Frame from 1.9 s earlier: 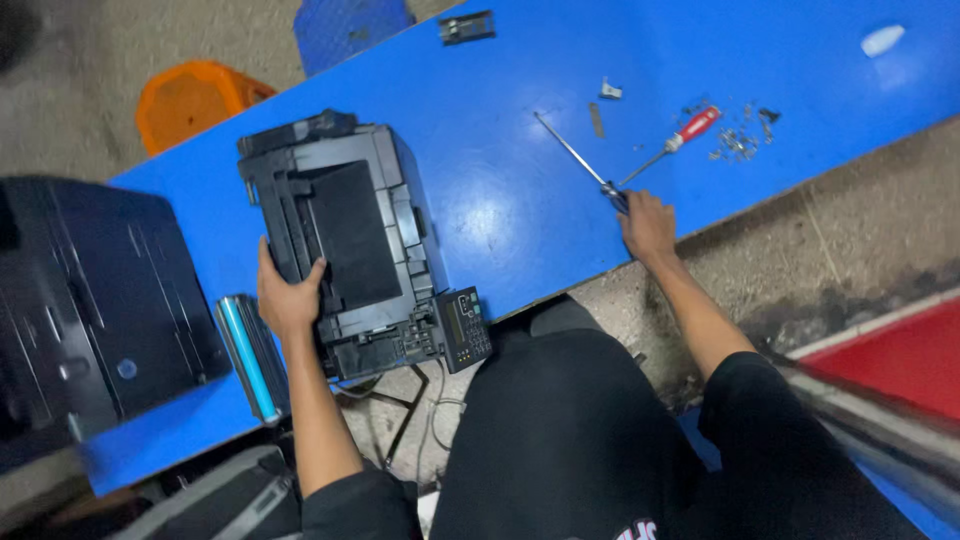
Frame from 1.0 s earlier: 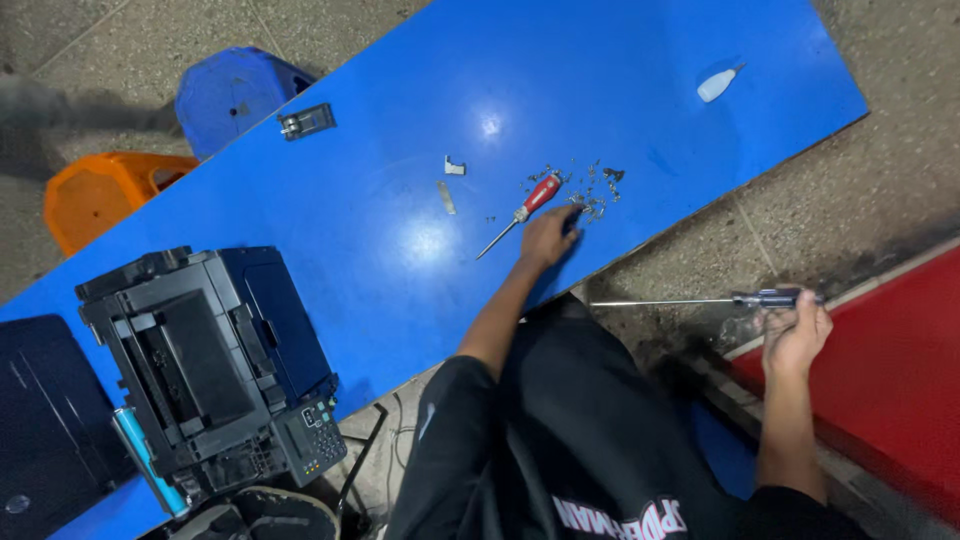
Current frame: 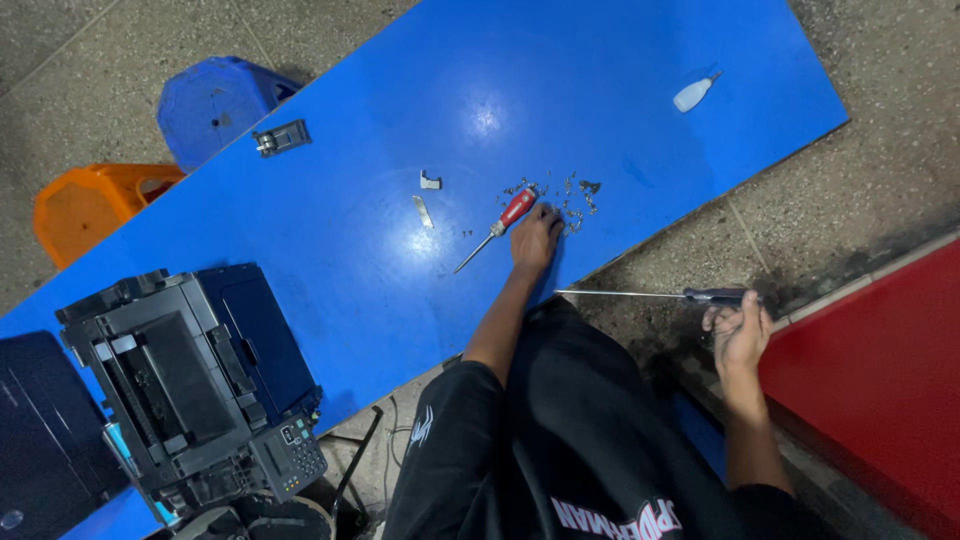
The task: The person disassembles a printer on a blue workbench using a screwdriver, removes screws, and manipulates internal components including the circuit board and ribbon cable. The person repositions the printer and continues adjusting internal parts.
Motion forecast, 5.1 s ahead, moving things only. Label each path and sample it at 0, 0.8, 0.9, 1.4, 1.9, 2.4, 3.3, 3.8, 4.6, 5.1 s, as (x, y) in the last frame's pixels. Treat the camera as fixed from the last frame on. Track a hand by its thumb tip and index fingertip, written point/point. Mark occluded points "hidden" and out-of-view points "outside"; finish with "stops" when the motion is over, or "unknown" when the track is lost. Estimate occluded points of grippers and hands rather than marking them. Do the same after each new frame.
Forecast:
long black-handled screwdriver: (667, 294) (674, 237) (668, 229) (556, 268) (366, 395) (320, 416) (247, 466) (286, 443) (232, 505) outside
small metal screw: hidden (541, 235) (531, 234) (426, 312) (261, 422) (221, 451) (236, 444) (230, 464) (241, 456) hidden
left hand: (562, 224)/(559, 219) (533, 236)/(538, 226) (524, 238)/(529, 227) (418, 318)/(419, 307) (251, 439)/(254, 421) (214, 461)/(214, 445) (232, 457)/(237, 439) (223, 469)/(232, 456) (226, 457)/(247, 445) (165, 513)/(225, 470)
right hand: (758, 285)/(739, 289) (779, 233)/(743, 233) (771, 222)/(737, 216) (627, 249)/(612, 234) (409, 409)/(410, 381) (341, 428)/(351, 403) (260, 486)/(272, 448) (299, 456)/(311, 423) (250, 521)/(240, 502) outside

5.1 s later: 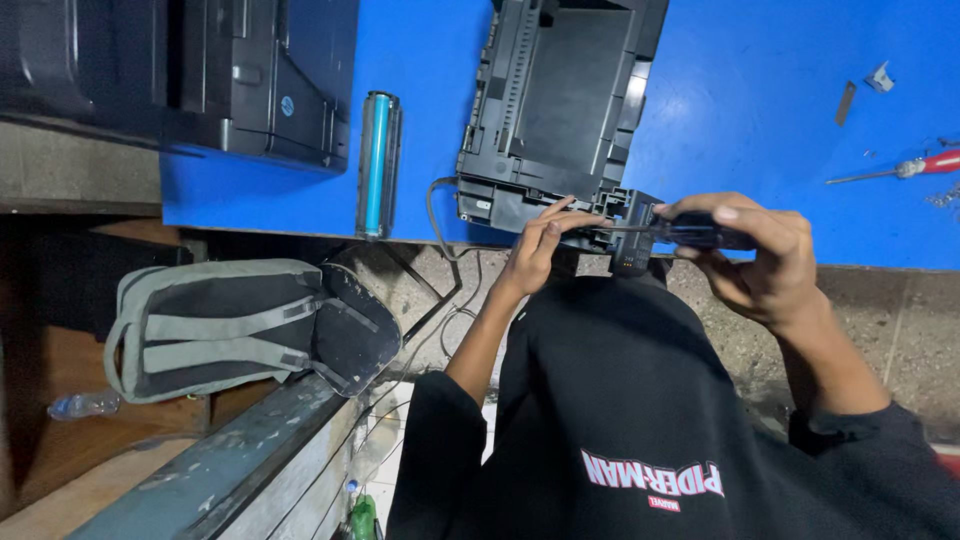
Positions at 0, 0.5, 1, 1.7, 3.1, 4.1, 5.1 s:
long black-handled screwdriver: (667, 229) (619, 223) (583, 227) (562, 247) (545, 245) (558, 241) (566, 240)
left hand: (556, 217)/(602, 221) (588, 244)/(583, 216) (574, 241)/(572, 219) (557, 235)/(564, 229) (551, 228)/(557, 211) (567, 240)/(570, 221) (571, 236)/(571, 226)
right hand: (677, 248)/(715, 209) (615, 244)/(638, 198) (591, 242)/(609, 208) (597, 231)/(580, 214) (591, 248)/(609, 237) (616, 250)/(631, 255) (614, 237)/(617, 230)

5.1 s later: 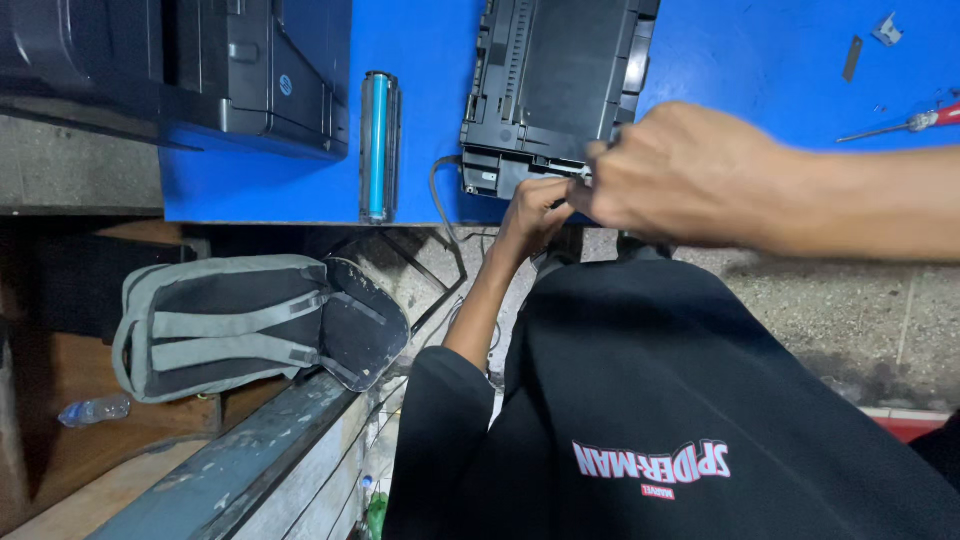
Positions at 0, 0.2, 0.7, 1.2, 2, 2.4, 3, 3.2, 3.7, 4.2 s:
long black-handled screwdriver: (578, 193) (575, 198) (574, 197) (567, 189) (570, 173) (589, 162) (614, 162) (734, 186) outside outside
left hand: (580, 203)/(579, 192) (579, 204)/(583, 192) (585, 203)/(586, 190) (577, 196)/(579, 182) (575, 202)/(574, 190) (582, 199)/(579, 185) (572, 199)/(570, 185) (608, 208)/(607, 197) (845, 202)/(836, 198) (821, 148)/(832, 134)
right hand: (626, 187)/(629, 180) (639, 180)/(635, 171) (634, 183)/(604, 181) (629, 183)/(595, 176) (613, 178)/(628, 168) (626, 165)/(637, 161) (645, 149)/(637, 129) (753, 216)/(749, 169) outside outside

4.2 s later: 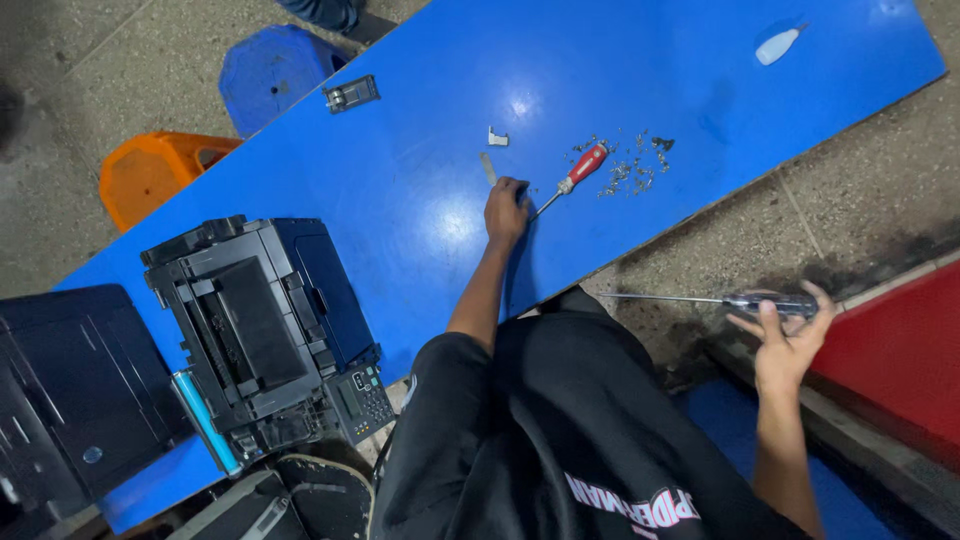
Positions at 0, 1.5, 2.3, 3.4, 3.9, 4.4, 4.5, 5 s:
long black-handled screwdriver: (717, 301) (552, 262) (223, 521) (205, 510) (231, 502) (230, 501) (229, 502) (226, 509)
left hand: (526, 197)/(526, 183) (427, 312)/(438, 300) (248, 496)/(288, 433) (261, 462)/(304, 408) (280, 444)/(297, 420) (353, 398)/(361, 389) (361, 390)/(371, 385) (370, 385)/(373, 375)
right hand: (765, 303)/(807, 285) (595, 252)/(629, 210) (267, 494)/outside (247, 493)/(165, 528) (273, 485)/(193, 517) (269, 484)/(192, 508) (266, 485)/(191, 507) (258, 505)/(189, 505)

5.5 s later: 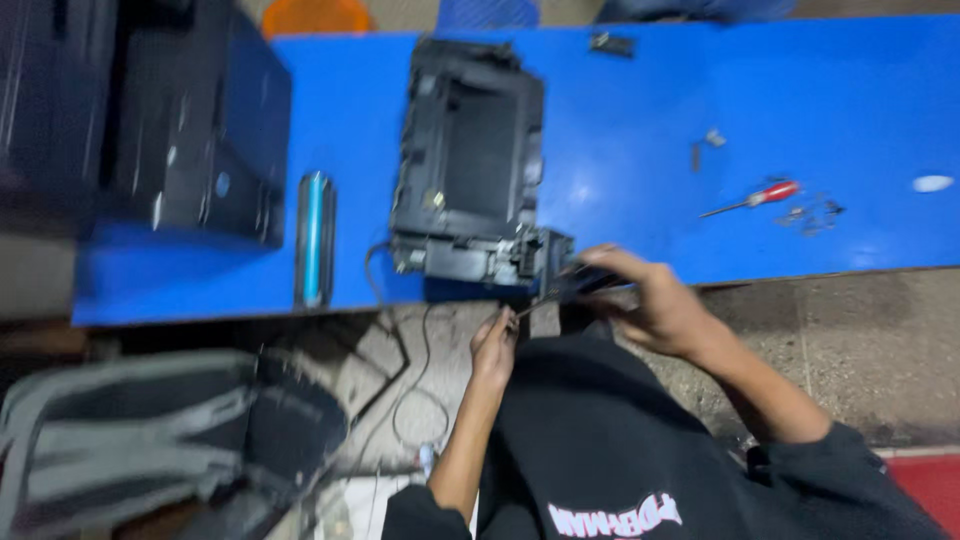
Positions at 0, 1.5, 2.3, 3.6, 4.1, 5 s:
long black-handled screwdriver: (567, 285) (671, 301) (664, 301) (559, 263) (527, 260) hidden
left hand: (504, 313)/(505, 311) (512, 323)/(526, 313) (509, 315)/(526, 307) (536, 287)/(529, 268) (537, 279)/(528, 266) (531, 270)/(523, 262)
right hand: (597, 306)/(583, 259) (714, 298)/(785, 269) (695, 307)/(767, 281) (553, 286)/(563, 240) (532, 259)/(560, 238) (564, 275)/(536, 277)

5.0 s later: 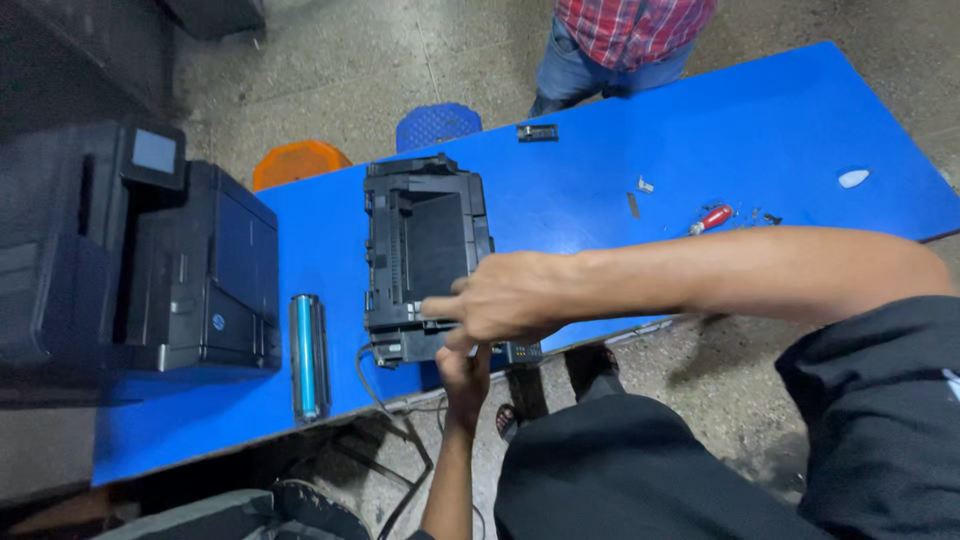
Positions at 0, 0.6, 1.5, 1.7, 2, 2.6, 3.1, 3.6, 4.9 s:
left hand: (484, 338)/(475, 332) (490, 340)/(488, 340) (487, 344)/(478, 337) (486, 345)/(479, 339) (483, 346)/(479, 338) (484, 352)/(477, 342) (484, 352)/(477, 342) (486, 355)/(480, 347) (493, 356)/(487, 345)
right hand: (485, 333)/(464, 340) (481, 324)/(490, 309) (476, 319)/(481, 305) (474, 324)/(470, 317) (458, 341)/(441, 341) (475, 328)/(488, 314) (472, 319)/(470, 305) (468, 344)/(442, 339) (487, 346)/(465, 335)

